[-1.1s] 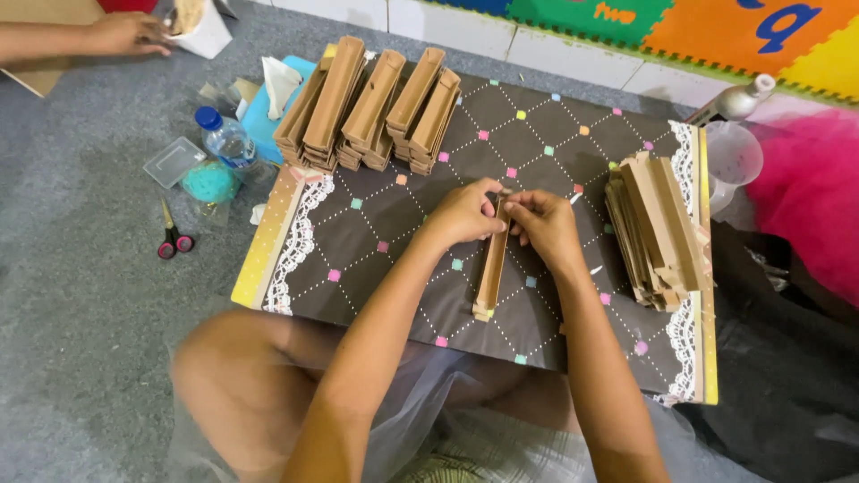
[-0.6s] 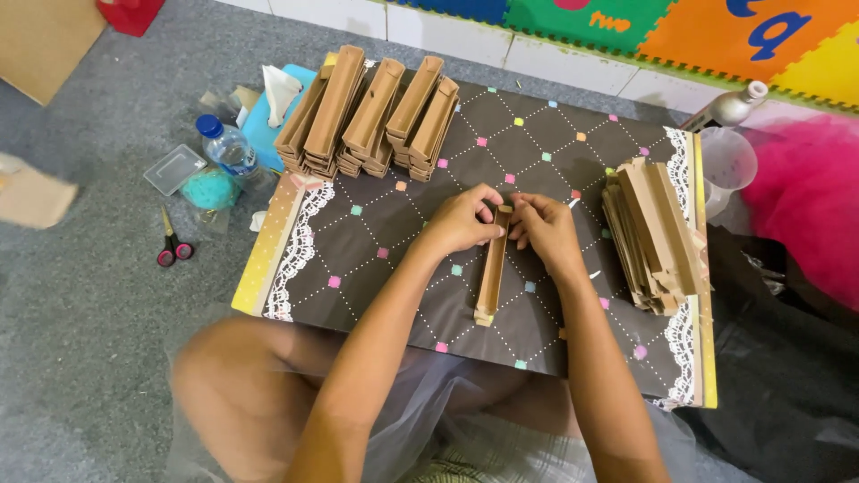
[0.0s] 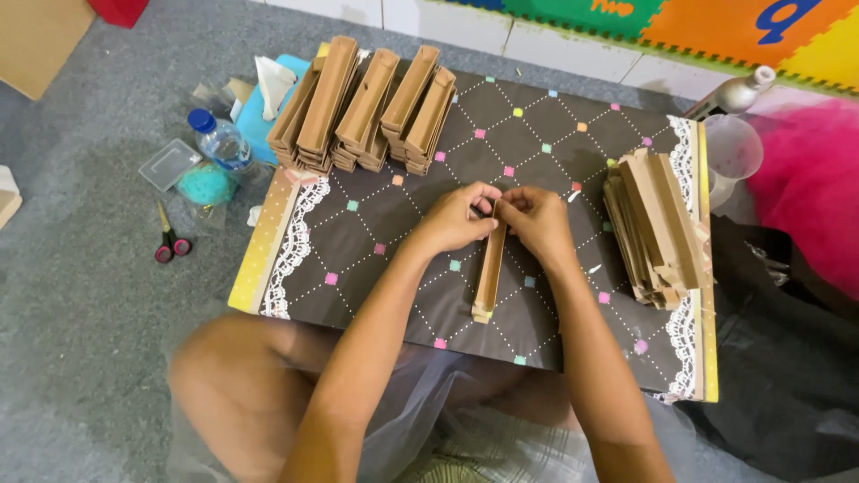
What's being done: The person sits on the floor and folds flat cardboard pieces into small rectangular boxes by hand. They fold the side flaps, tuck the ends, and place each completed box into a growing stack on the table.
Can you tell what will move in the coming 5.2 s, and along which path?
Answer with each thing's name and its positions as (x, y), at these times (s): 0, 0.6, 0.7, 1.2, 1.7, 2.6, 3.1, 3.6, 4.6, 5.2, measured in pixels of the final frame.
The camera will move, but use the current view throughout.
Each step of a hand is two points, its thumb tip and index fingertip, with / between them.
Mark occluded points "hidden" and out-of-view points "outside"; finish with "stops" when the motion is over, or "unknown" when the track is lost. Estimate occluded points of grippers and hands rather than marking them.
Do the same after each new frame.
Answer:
narrow brown cardboard box: (491, 263) (495, 263) (494, 262) (496, 262) (511, 255) (510, 203) (488, 205) (494, 239) (498, 254) (504, 256)
left hand: (491, 224)/(497, 196) (493, 223)/(495, 192) (493, 223)/(495, 193) (493, 223)/(494, 193) (484, 209)/(489, 195) (480, 217)/(480, 211) (489, 222)/(492, 188) (494, 213)/(497, 192) (495, 220)/(501, 195) (499, 218)/(506, 197)
right hand: (499, 207)/(502, 202) (504, 206)/(506, 192) (503, 208)/(507, 192) (501, 214)/(504, 196) (489, 236)/(497, 194) (530, 222)/(530, 214) (530, 207)/(535, 192) (510, 211)/(511, 199) stops

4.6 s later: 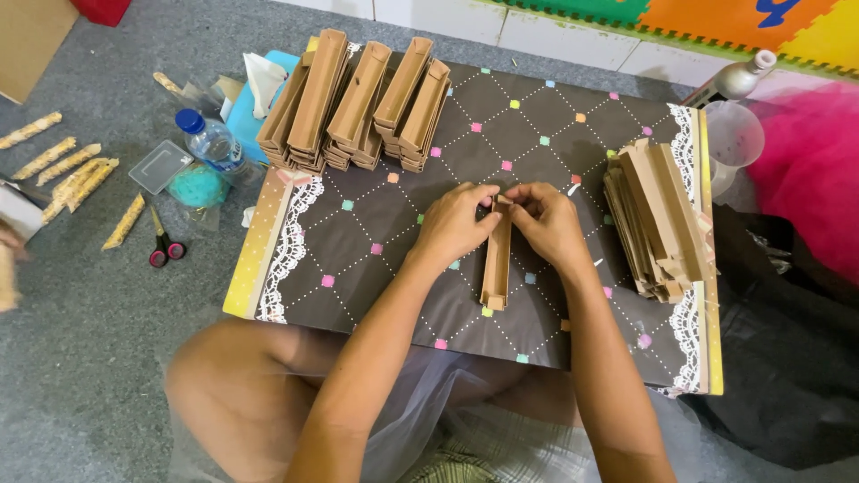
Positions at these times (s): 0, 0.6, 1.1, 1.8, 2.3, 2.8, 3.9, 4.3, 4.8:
narrow brown cardboard box: (498, 252) (503, 254) (505, 259) (514, 260) (522, 220) (504, 210) (504, 198) (507, 205) (496, 210)
left hand: (494, 218)/(499, 192) (497, 216)/(504, 193) (501, 225)/(507, 194) (496, 221)/(506, 200) (488, 220)/(494, 194) (488, 220)/(490, 213) (475, 215)/(477, 210) (474, 215)/(476, 211) (453, 218)/(456, 222)
right hand: (511, 210)/(508, 196) (510, 209)/(511, 192) (511, 211)/(516, 201) (514, 209)/(510, 199) (503, 228)/(502, 196) (509, 224)/(510, 216) (543, 210)/(544, 193) (541, 222)/(539, 207) (534, 221)/(534, 210)

